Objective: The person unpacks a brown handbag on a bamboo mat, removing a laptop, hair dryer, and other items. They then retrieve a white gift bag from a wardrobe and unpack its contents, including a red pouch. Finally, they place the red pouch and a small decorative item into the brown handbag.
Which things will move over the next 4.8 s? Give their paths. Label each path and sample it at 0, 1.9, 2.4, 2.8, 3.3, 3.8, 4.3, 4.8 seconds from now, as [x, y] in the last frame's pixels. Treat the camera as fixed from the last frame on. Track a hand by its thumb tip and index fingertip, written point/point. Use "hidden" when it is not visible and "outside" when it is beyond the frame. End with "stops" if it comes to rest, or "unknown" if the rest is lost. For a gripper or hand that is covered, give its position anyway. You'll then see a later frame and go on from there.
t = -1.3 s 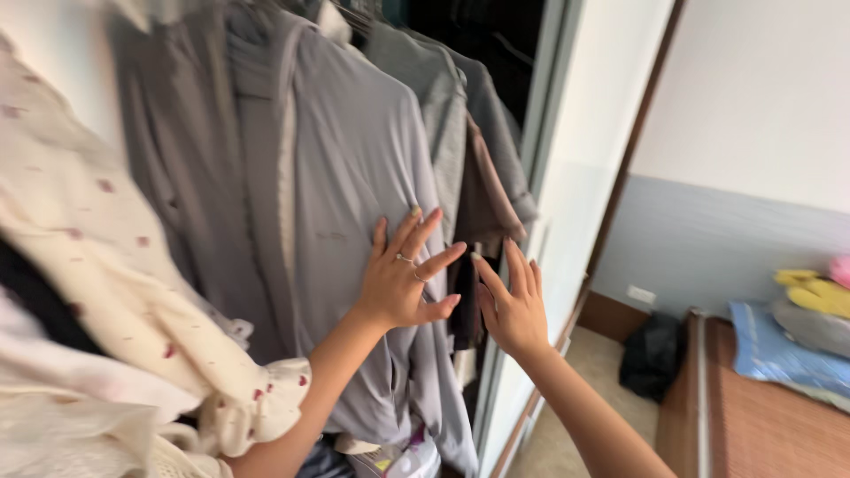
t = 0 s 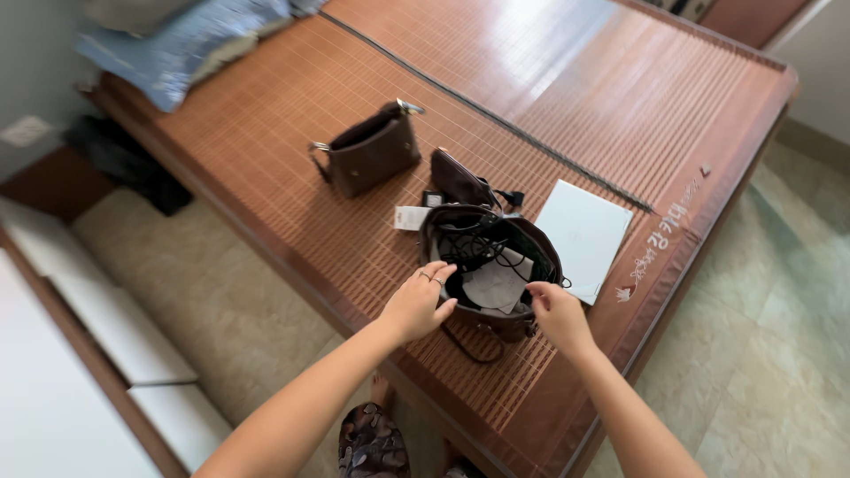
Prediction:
large brown leather handbag: [491, 272] [515, 303] [507, 294] [507, 294] [507, 294] [500, 278] [499, 285] [485, 278]
black power adapter with bundled cord and yellow tag: [471, 248] hidden [373, 85] [349, 139] [332, 180] [392, 209] stops
slim black power adapter with thin cord: hidden [459, 242] [443, 261] [453, 211] [400, 188] [423, 193] stops
long thin black cable: hidden [500, 301] [500, 301] [500, 301] [500, 301] [500, 301] [424, 203] [377, 163]
handwritten sheet of paper: [499, 281] [499, 281] [499, 281] [499, 281] [479, 260] [462, 242] [492, 238] [486, 235]
right hand: [536, 297]/[530, 284] [543, 293]/[536, 279] [433, 272]/[450, 237] [422, 211]/[428, 209] [404, 183]/[412, 167] [466, 279]/[476, 246] [503, 270]/[514, 235] [509, 259]/[514, 252]

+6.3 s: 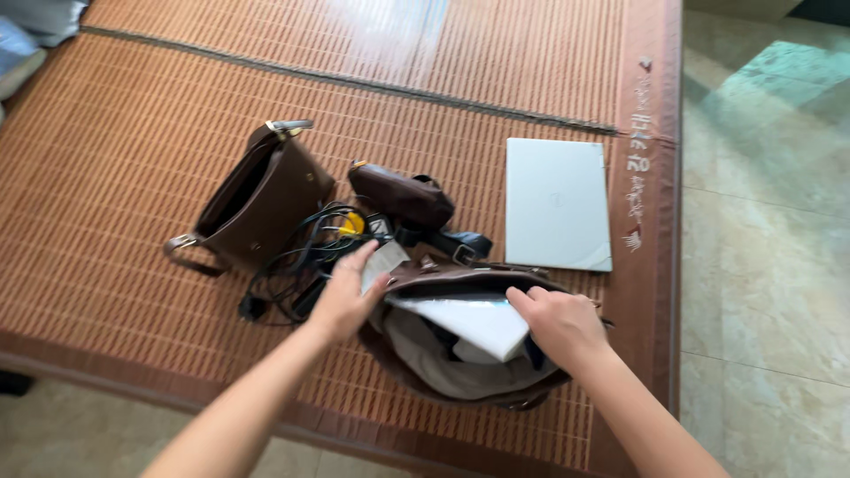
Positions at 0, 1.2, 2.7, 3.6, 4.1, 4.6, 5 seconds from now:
large brown leather handbag: [471, 335] [485, 320] [499, 290] [499, 290] [496, 302] [489, 327] [488, 319]
handwritten sheet of paper: [471, 323] [636, 137] [573, 195] stops
black packaged mousepad: [458, 299] [566, 203] [524, 205] stops
pale blue and white plastic packet: hidden [510, 314] [512, 308] [560, 293] [569, 208] [562, 203] [562, 203]
white face mask with black loops: hidden hidden hidden hidden [498, 298] [490, 325] [505, 345]
left hand: [384, 278]/[366, 237] [382, 274]/[380, 261] [472, 273]/[438, 226] [512, 298]/[505, 272] [461, 304]/[457, 287] [449, 326]/[446, 306] [454, 325]/[447, 320]
right hand: [535, 308]/[519, 294] [635, 205]/[624, 196] [542, 305]/[527, 298] [604, 284]/[601, 274] [612, 244]/[627, 238] [495, 320]/[489, 300] [505, 320]/[501, 310]

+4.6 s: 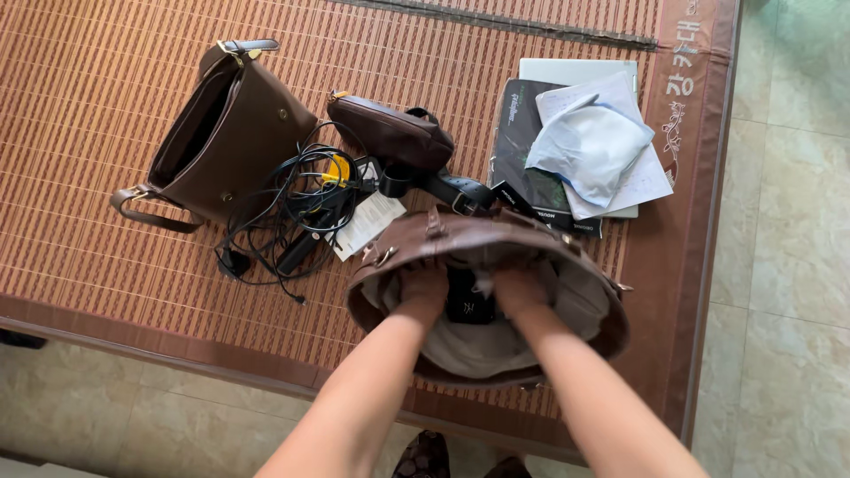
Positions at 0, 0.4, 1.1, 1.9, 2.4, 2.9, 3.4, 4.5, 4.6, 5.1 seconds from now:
large brown leather handbag: [485, 295] [483, 289] [488, 291] [482, 315] [487, 314] [495, 294] [488, 295] [494, 290] stops
white face mask with black loops: [486, 281] [502, 316] [479, 309] [641, 188] [611, 169] stops
black computer mouse with red wheel: [465, 295] hidden hidden [509, 250] [498, 163] stops
pale pink wallet: hidden hidden hidden hidden hidden [525, 301] [520, 309] [632, 189] [658, 158] [523, 160]
short black looped cable: hidden hidden hidden hidden hidden hidden hidden [534, 193] [534, 175] [509, 136]
small pink cosmetic bottle: hidden hidden hidden hidden hidden hidden hidden [490, 293] [525, 271] [488, 170]
left hand: [440, 280]/[437, 255] [445, 280]/[438, 272] [431, 282]/[427, 272] [486, 246]/[491, 235] [460, 214]/[457, 202] [455, 300]/[455, 283] [452, 307]/[452, 295] [500, 285]/[483, 289] [512, 251]/[505, 268] [472, 146]/[454, 128]
right hand: [492, 277]/[487, 253] [504, 289]/[501, 272] [471, 292]/[469, 278] [633, 187]/[621, 178] [519, 361]/[518, 363] [529, 263]/[533, 236] [505, 298]/[495, 276] [622, 170]/[593, 150] [671, 135]/[629, 120] [558, 133]/[561, 118]

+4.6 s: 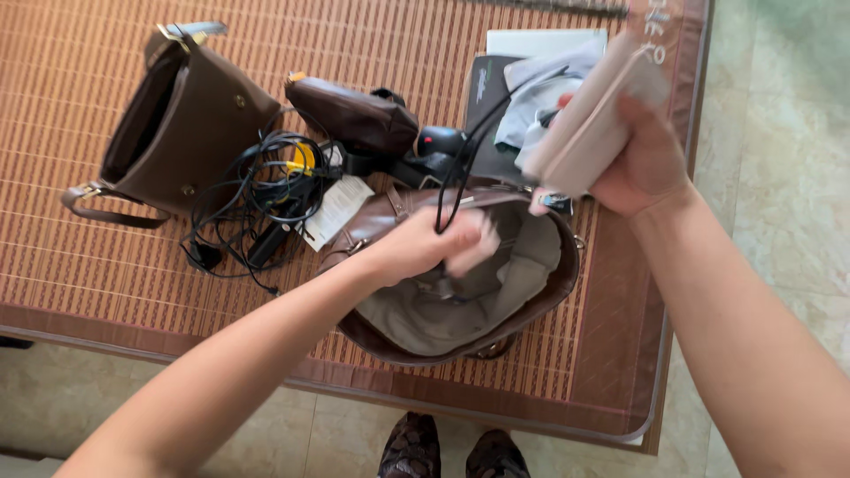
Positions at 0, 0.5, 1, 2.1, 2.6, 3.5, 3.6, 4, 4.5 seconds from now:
large brown leather handbag: [454, 272] [454, 272] [456, 262] [462, 270] [462, 270] [449, 273] [453, 271] [438, 267] [458, 310]
pale pink wallet: [595, 119] [483, 131] [461, 135] stops
short black looped cable: [485, 146] [475, 107] [486, 123] stops
small pink cosmetic bottle: [473, 248] [449, 144] [420, 142] stops
white earbud case: hidden hidden hidden [485, 133] [446, 150] [446, 150] [446, 150] hidden hidden
pen with blue cap: hidden [447, 284] hidden [411, 158] [397, 171] [397, 171] [397, 171] [397, 171] hidden
left hand: [475, 229]/[471, 246] [439, 120]/[420, 102] [443, 282]/[444, 270] [402, 166]/[403, 167] [448, 328]/[452, 321] [435, 291]/[434, 291] [422, 239]/[428, 244] [373, 143]/[346, 119] [409, 267]/[420, 244]
right hand: [628, 96]/[588, 82] [527, 102]/[531, 86] [480, 249]/[481, 249] [486, 138]/[476, 139] [473, 277]/[466, 291] [474, 209]/[472, 188] [472, 211]/[469, 184] [484, 240]/[483, 208] [483, 272]/[501, 235]

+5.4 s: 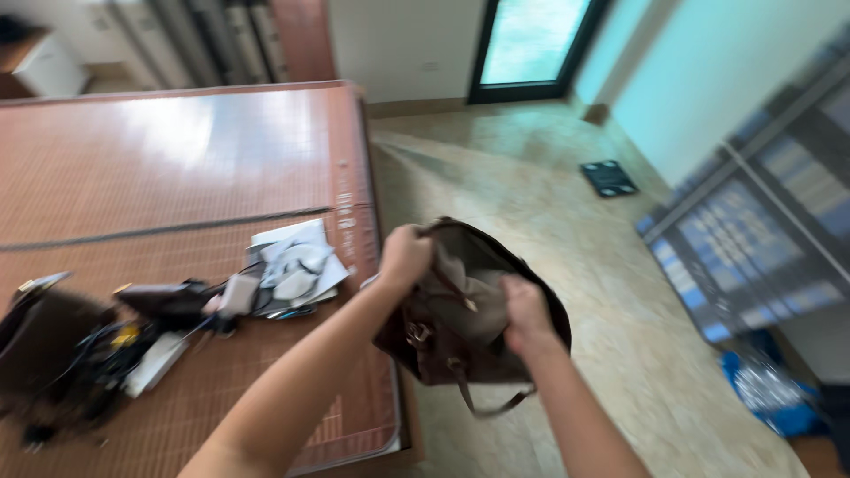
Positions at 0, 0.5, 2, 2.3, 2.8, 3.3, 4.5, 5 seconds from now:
large brown leather handbag: [471, 308] [592, 244] [589, 168] [615, 190] [663, 211] [629, 195] [663, 216] [643, 226]
left hand: [432, 239]/[433, 239] [571, 176]/[553, 156] [576, 57]/[578, 67] [569, 102]/[561, 120] [643, 149]/[639, 162] [653, 122]/[624, 146] [638, 177]/[636, 192] [620, 165]/[627, 164]
right hand: [501, 275]/[495, 277] [683, 129]/[682, 133] [622, 155]/[604, 160] [652, 152]/[634, 154] [653, 181]/[644, 179] [707, 187]/[696, 187] [651, 184]/[650, 181] [679, 224]/[674, 220]

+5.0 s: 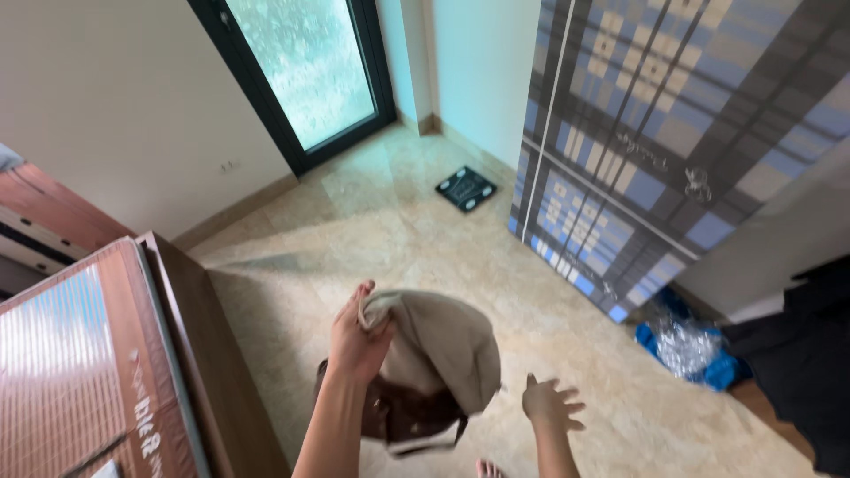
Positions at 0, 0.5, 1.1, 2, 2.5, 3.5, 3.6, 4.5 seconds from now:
large brown leather handbag: [414, 369] [400, 335] [402, 330] [500, 301] [441, 348] [441, 360] [439, 367] [502, 340]
left hand: [371, 286]/[377, 282] [343, 273]/[350, 269] [291, 309]/[318, 300] [416, 272]/[426, 273] [429, 238]/[442, 243] [388, 222]/[400, 237] [392, 214]/[407, 230] [419, 309]/[418, 319]
right hand: [485, 308]/[485, 295] [466, 315]/[477, 304] [491, 236]/[486, 234] [595, 207]/[587, 204] [514, 286]/[532, 260] [505, 257]/[460, 264] [494, 295]/[439, 280] [511, 271]/[484, 264]

